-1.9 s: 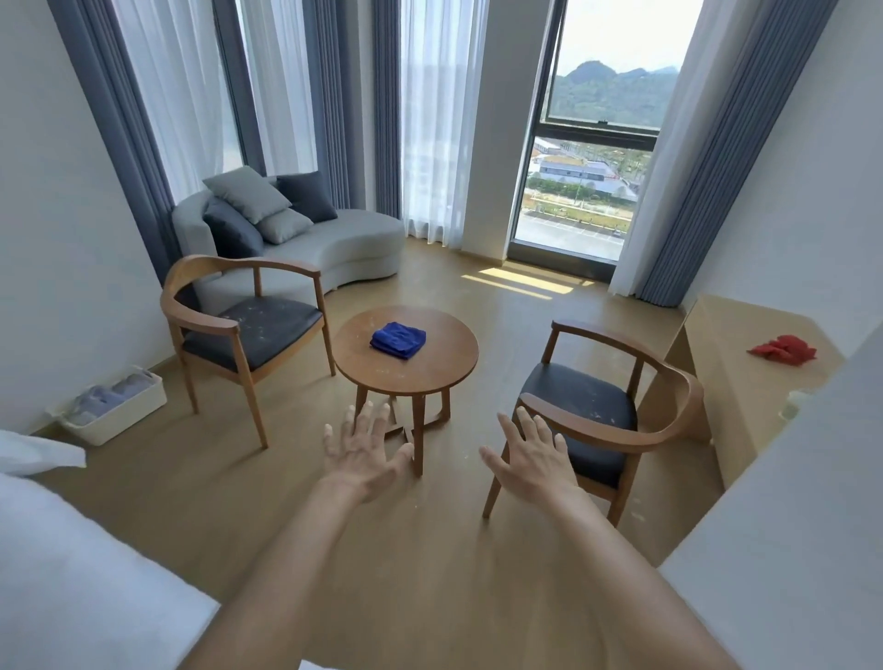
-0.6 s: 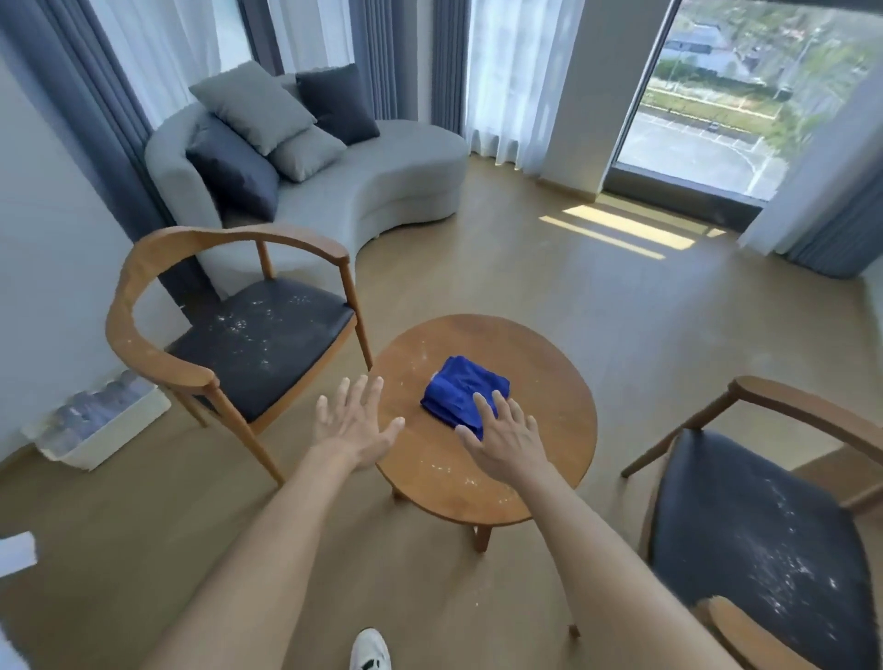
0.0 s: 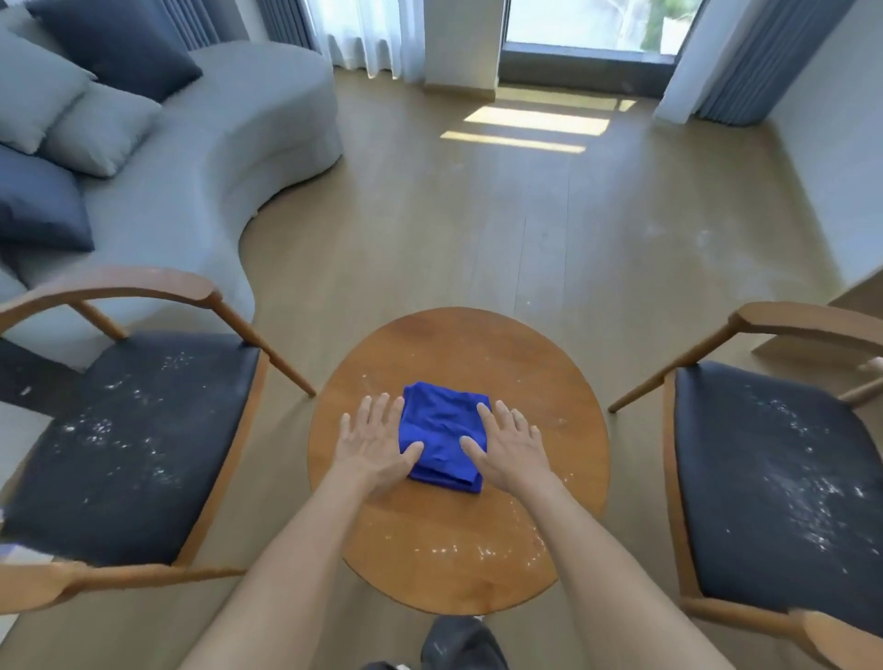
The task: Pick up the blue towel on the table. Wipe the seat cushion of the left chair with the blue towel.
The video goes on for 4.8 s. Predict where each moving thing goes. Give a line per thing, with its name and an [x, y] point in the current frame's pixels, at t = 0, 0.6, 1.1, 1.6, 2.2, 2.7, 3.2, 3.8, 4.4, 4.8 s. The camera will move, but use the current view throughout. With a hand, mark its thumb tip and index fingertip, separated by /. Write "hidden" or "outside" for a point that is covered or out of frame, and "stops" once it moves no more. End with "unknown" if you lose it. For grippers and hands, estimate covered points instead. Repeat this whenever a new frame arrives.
blue towel: [444, 435] [444, 435] [440, 439] [438, 468] [429, 465] [356, 437] [129, 434] [0, 408] [96, 369] [153, 354]
left hand: [419, 437]/[395, 391] [427, 401]/[427, 368] [418, 397]/[422, 389] [377, 492]/[397, 482] [376, 482]/[385, 471] [308, 459]/[310, 451] [47, 476]/[20, 447] outside [7, 390]/[6, 363] [73, 367]/[81, 344]
right hand: [464, 435]/[483, 401] [467, 416]/[479, 387] [483, 410]/[474, 398] [477, 508]/[463, 490] [449, 508]/[426, 461] [352, 456]/[356, 406] [129, 454]/[130, 401] outside/[1, 383] [86, 387]/[97, 347] [144, 366]/[152, 334]

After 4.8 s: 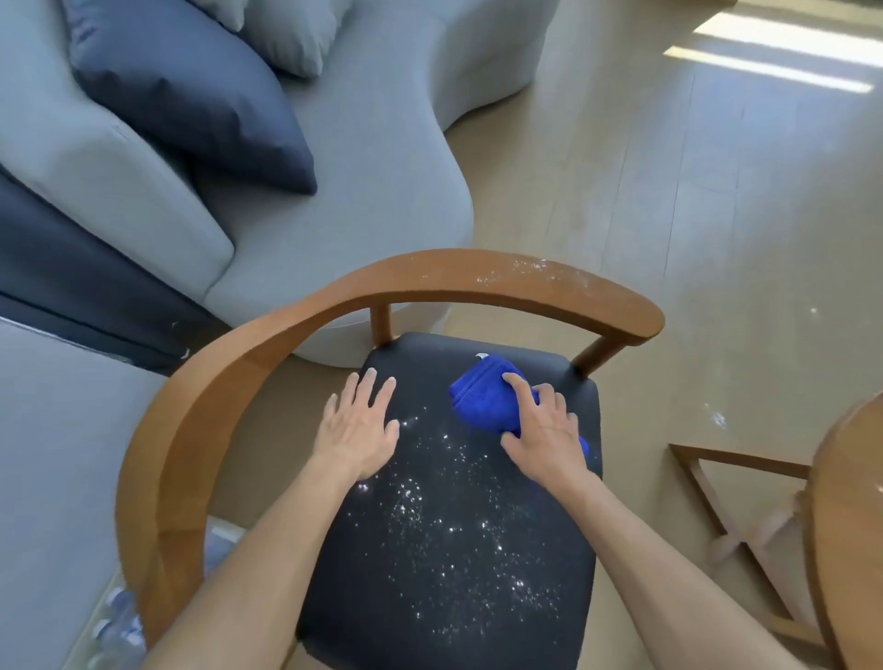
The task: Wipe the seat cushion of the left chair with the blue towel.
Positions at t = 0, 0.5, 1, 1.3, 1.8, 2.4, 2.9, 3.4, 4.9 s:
blue towel: [501, 401] [469, 365] [464, 362] [464, 366] [408, 504] [440, 408] [441, 400] [393, 544] [447, 409]
left hand: [392, 413]/[388, 371] [389, 395]/[399, 359] [364, 294]/[349, 244] [369, 299]/[336, 275] [360, 302]/[337, 264] [324, 311]/[303, 277] [324, 316]/[301, 278] [330, 333]/[318, 273] [312, 358]/[301, 299]
right hand: [507, 428]/[510, 372] [479, 387]/[475, 341] [450, 386]/[471, 337] [463, 389]/[472, 355] [408, 553]/[396, 512] [452, 429]/[441, 398] [458, 425]/[449, 396] [420, 528]/[396, 539] [469, 438]/[454, 408]

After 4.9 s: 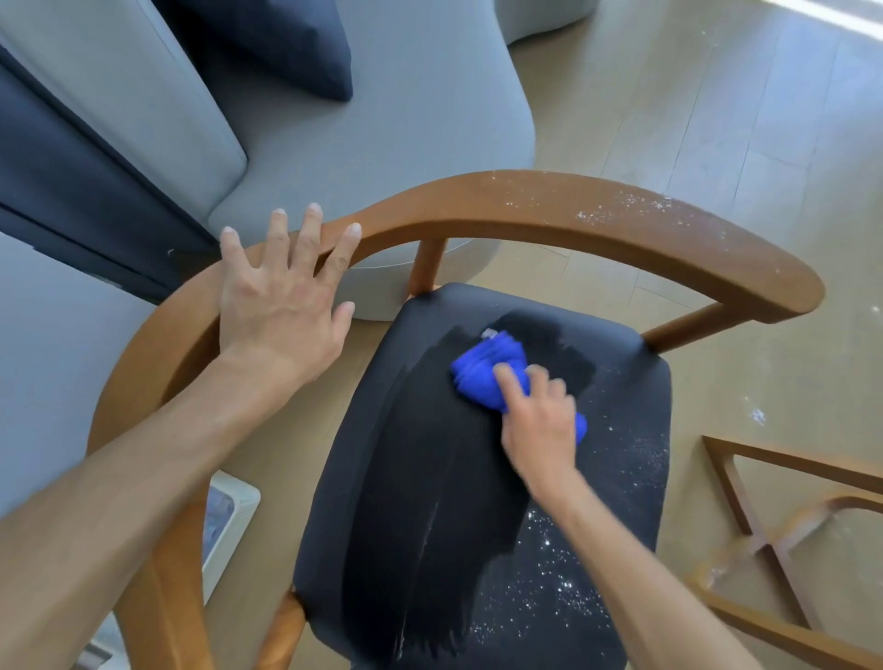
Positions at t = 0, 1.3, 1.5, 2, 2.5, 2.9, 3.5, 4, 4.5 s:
blue towel: [499, 377] [605, 320] [601, 342] [516, 624] [659, 385] outside [611, 425] outside [588, 340]
left hand: [352, 295]/[346, 214] [408, 283]/[386, 195] [407, 286]/[383, 198] [413, 281]/[383, 195] [408, 284]/[410, 197] [409, 285]/[403, 195] [411, 286]/[388, 197] [393, 294]/[385, 209] [396, 297]/[384, 210]
right hand: [524, 414]/[508, 376] [634, 341]/[614, 294] [627, 368]/[610, 329] [535, 624]/[521, 644] [685, 410]/[676, 372] outside [635, 450]/[627, 409] [513, 667]/outside [595, 345]/[620, 322]

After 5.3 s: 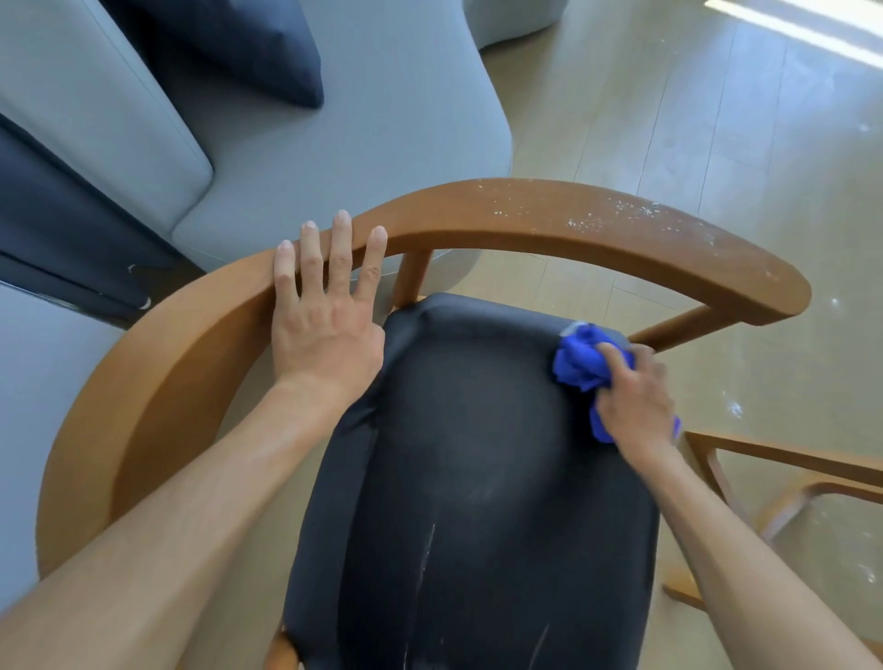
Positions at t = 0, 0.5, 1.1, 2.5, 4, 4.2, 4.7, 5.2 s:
blue towel: [596, 366] [431, 484] [492, 370] [307, 655] [590, 388] [546, 466] [487, 649] [429, 557]
left hand: [367, 308]/[371, 221] [372, 309]/[371, 225] [367, 309]/[369, 223] [356, 304]/[369, 220] [356, 315]/[366, 227] [347, 327]/[358, 235] [238, 471]/[200, 365] [208, 520]/[155, 440]
right hand: [615, 385]/[607, 348] [434, 542]/[428, 499] [517, 378]/[502, 350] outside [607, 400]/[606, 358] [556, 509]/[550, 461] outside [456, 574]/[428, 527]

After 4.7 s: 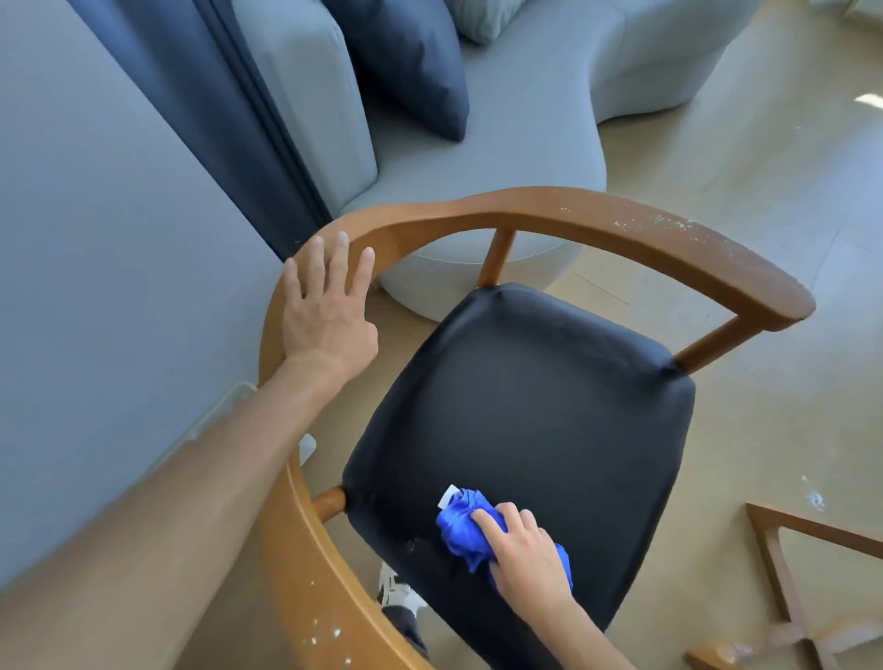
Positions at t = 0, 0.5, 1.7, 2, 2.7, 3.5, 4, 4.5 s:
blue towel: [480, 532] [455, 450] [485, 564] [449, 520] [517, 404] [518, 300] [568, 328] [561, 339]
left hand: [362, 313]/[365, 241] [339, 335]/[332, 275] [337, 332]/[328, 269] [337, 333]/[330, 270] [334, 333]/[329, 271] [342, 334]/[332, 273] stops
right hand: [505, 603]/[482, 550] [472, 467]/[460, 430] [497, 569]/[472, 560] [479, 536]/[452, 519] [532, 405]/[521, 379] [519, 311]/[530, 291] [581, 336]/[578, 314] [564, 355]/[575, 335]

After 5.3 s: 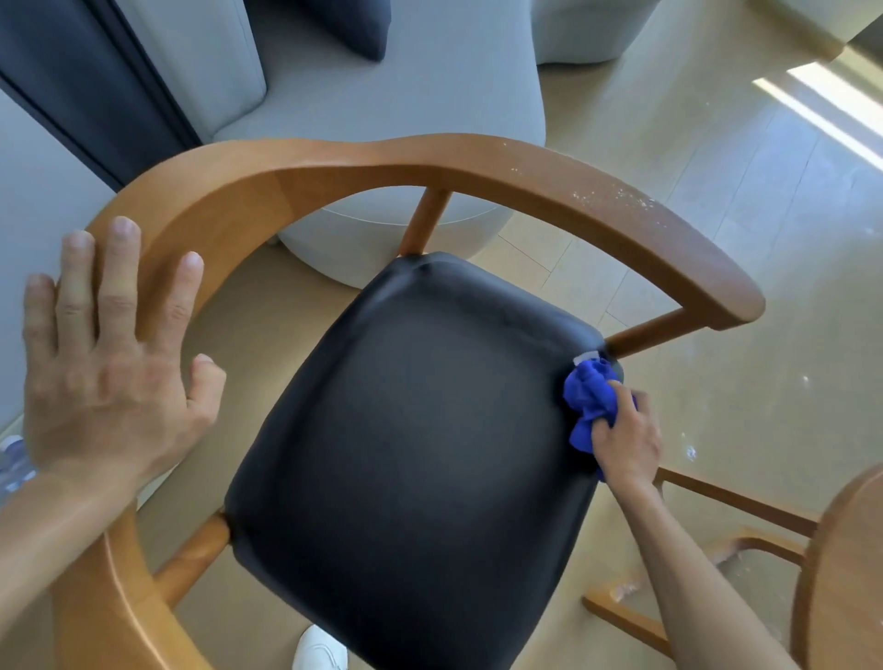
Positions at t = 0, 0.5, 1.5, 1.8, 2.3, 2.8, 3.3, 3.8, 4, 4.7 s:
blue towel: [593, 401] [343, 622] [336, 593] [281, 499] [486, 632] [543, 325] [298, 422] [432, 615] [515, 495] [348, 307]
right hand: [610, 416]/[612, 385] outside/[355, 649] [358, 642]/[345, 611] [316, 527]/[299, 506] [509, 652]/[481, 645] [553, 322]/[579, 307] [287, 439]/[283, 415] [427, 645]/[447, 641] [538, 501]/[511, 486] [364, 305]/[355, 280]

